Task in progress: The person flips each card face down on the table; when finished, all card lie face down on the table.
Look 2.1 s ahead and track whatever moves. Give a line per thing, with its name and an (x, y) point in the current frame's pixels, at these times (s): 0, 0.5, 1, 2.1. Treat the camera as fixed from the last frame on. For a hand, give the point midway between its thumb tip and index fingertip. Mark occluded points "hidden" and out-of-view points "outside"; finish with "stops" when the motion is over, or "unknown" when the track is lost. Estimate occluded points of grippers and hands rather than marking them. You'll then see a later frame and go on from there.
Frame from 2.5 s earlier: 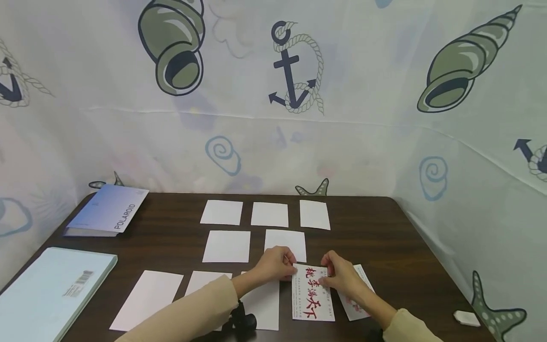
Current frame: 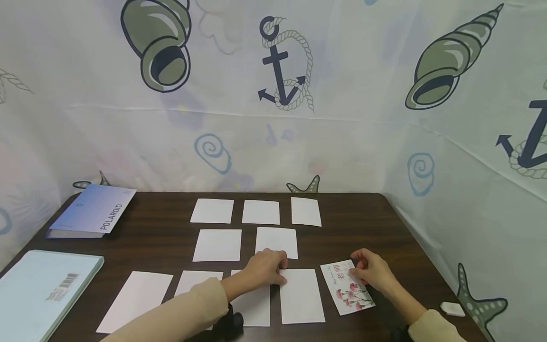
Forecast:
left hand: (277, 275) (287, 269) (321, 262) (330, 253)

